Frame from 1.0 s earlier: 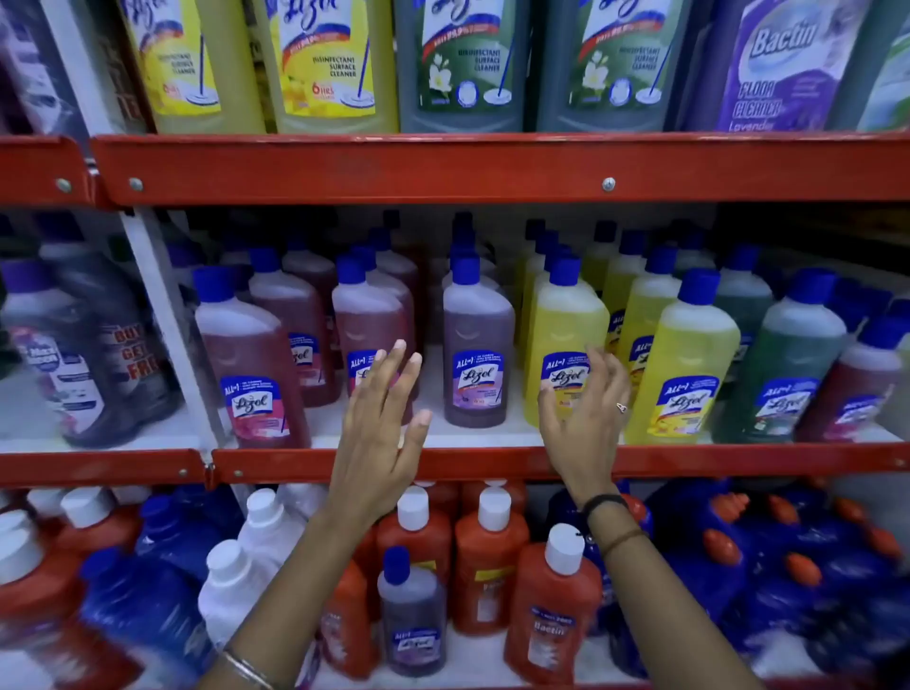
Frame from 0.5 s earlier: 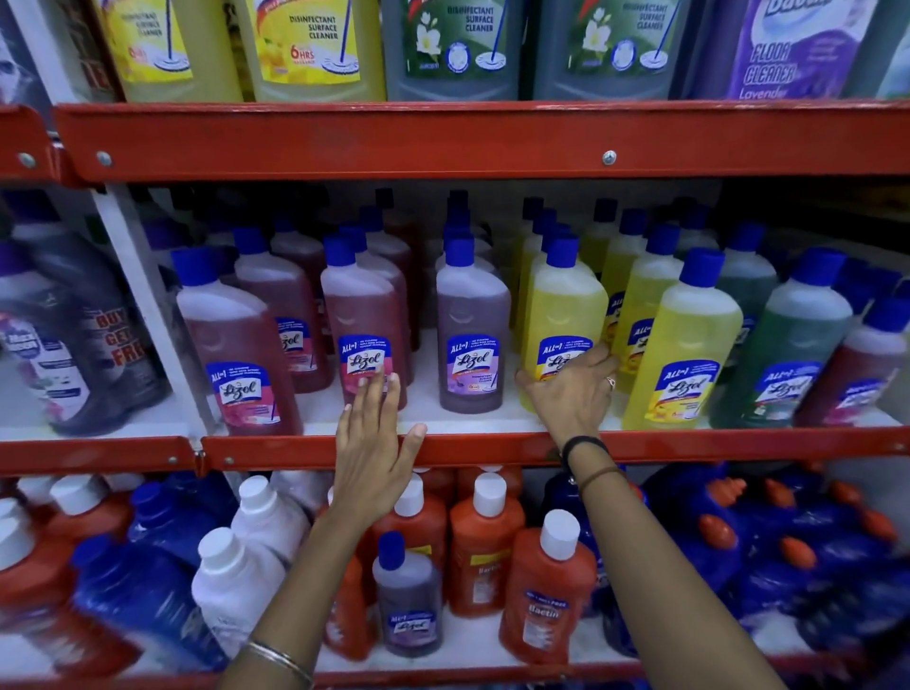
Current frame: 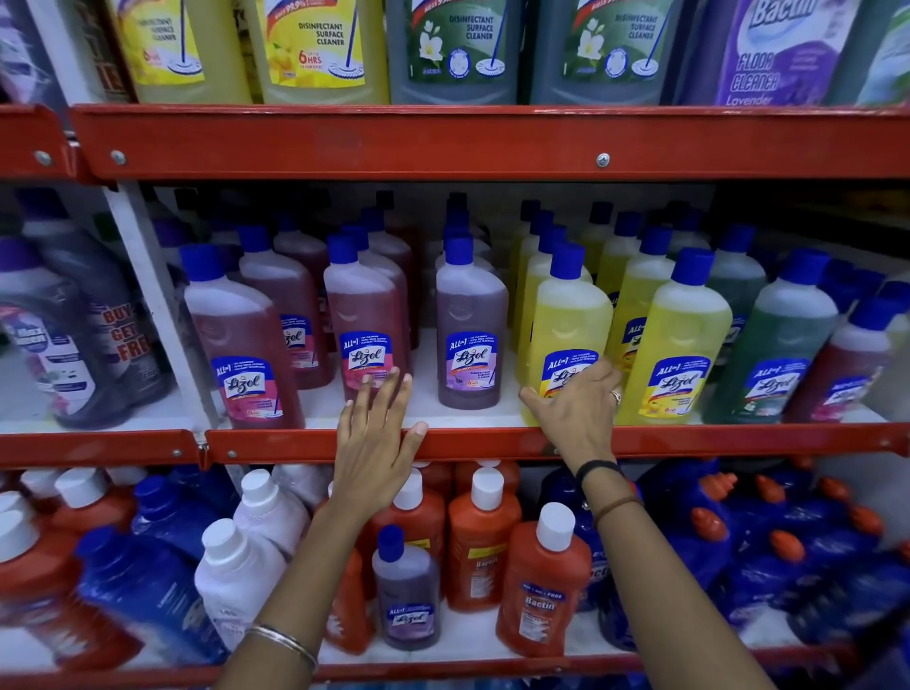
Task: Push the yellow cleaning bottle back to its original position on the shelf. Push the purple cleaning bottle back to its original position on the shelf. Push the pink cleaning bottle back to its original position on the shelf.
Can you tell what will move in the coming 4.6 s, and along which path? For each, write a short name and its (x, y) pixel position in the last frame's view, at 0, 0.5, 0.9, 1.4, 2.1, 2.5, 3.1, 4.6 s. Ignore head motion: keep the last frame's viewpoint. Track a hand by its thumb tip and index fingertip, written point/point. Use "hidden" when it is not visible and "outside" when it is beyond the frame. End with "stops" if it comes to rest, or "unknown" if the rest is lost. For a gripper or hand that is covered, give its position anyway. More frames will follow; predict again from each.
purple Lizol cleaner bottle: (471, 326) (471, 326) (471, 326) (467, 330) (466, 343) stops
pink Lizol cleaner bottle: (364, 323) (364, 323) (364, 323) (364, 323) (364, 323) (364, 323) (368, 323) (358, 343)
left hand: (423, 419)/(407, 379) (409, 438)/(396, 395) (390, 449)/(370, 398) (390, 451)/(368, 398) (375, 461)/(356, 411) (330, 468)/(323, 423) (313, 472)/(307, 427) (315, 394)/(325, 367)
right hand: (523, 386)/(597, 364) (524, 400)/(604, 373) (433, 377)/(501, 337) (430, 376)/(504, 346) (429, 394)/(507, 365) (358, 405)/(394, 370) (334, 371)/(410, 346) (395, 393)/(399, 372)

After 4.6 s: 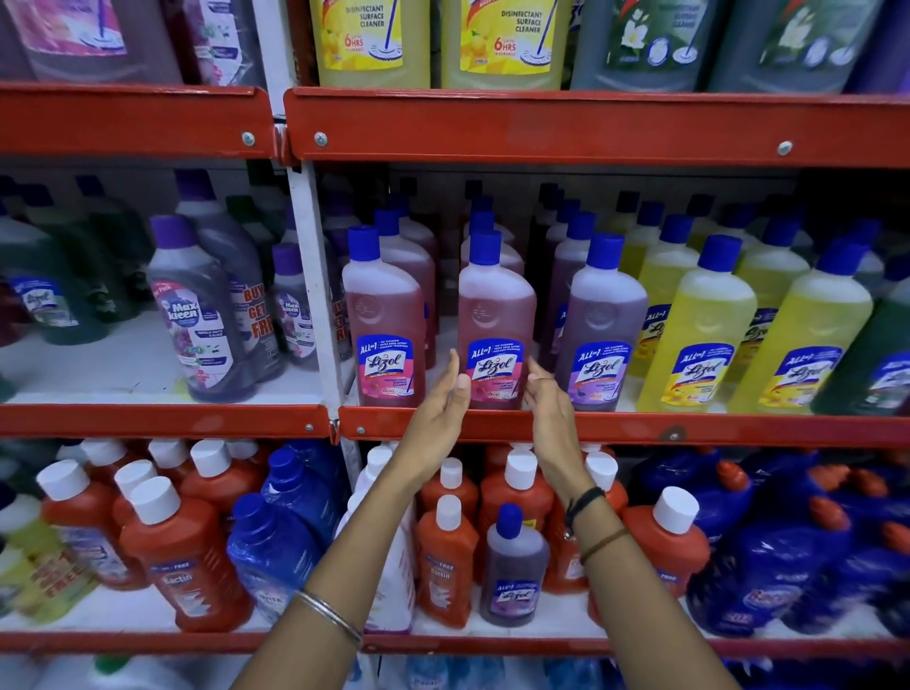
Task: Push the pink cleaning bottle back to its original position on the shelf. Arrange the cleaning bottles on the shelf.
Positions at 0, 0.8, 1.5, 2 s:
left hand: (471, 371)/(456, 348) (573, 379)/(554, 354) (578, 372)/(561, 346) (679, 384)/(669, 362)
right hand: (529, 374)/(520, 356) (647, 376)/(643, 352) (657, 371)/(624, 358) (780, 375)/(743, 349)

